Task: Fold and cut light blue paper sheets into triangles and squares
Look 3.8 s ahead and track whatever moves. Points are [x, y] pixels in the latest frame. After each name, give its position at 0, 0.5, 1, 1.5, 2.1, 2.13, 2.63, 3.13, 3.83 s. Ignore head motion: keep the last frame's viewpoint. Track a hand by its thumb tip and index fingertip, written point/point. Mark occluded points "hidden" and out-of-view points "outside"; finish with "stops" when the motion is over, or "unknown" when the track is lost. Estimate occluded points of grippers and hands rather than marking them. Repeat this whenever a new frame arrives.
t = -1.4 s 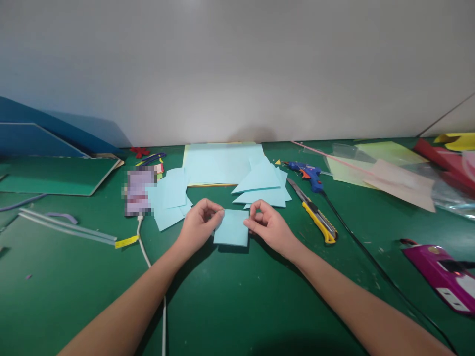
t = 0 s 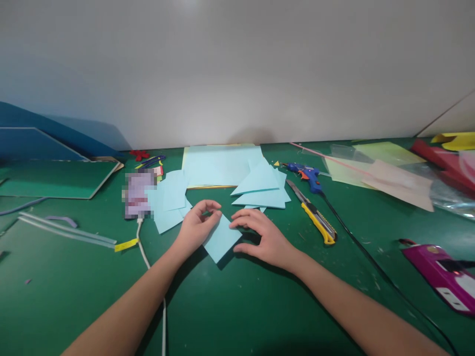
light blue creased paper square: [221, 238] [221, 229] [240, 221] [237, 225] [239, 227] [239, 227] [241, 229] [236, 228] [238, 251]
left hand: [223, 214]/[219, 210] [204, 198]/[222, 207] [235, 228]/[230, 217] [235, 243]/[234, 211] [240, 244]/[243, 204] [239, 241]/[243, 203] [244, 240]/[243, 202] [221, 219]/[227, 215] [223, 262]/[237, 244]
right hand: [232, 246]/[231, 231] [239, 229]/[236, 223] [254, 208]/[259, 215] [245, 227]/[243, 225] [243, 232]/[238, 225] [243, 231]/[238, 225] [244, 232]/[242, 227] [264, 217]/[261, 205] [252, 223]/[244, 216]

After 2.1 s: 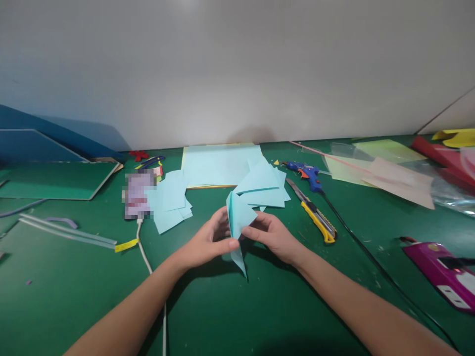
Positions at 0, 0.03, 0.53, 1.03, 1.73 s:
light blue creased paper square: [238, 226] [238, 226] [240, 229] [235, 228] [237, 251]
left hand: [239, 244]/[242, 203] [238, 241]/[242, 202] [243, 240]/[242, 201] [220, 219]/[227, 215] [222, 262]/[236, 244]
right hand: [242, 231]/[237, 225] [242, 231]/[238, 225] [243, 231]/[241, 227] [263, 216]/[260, 204] [251, 223]/[244, 215]

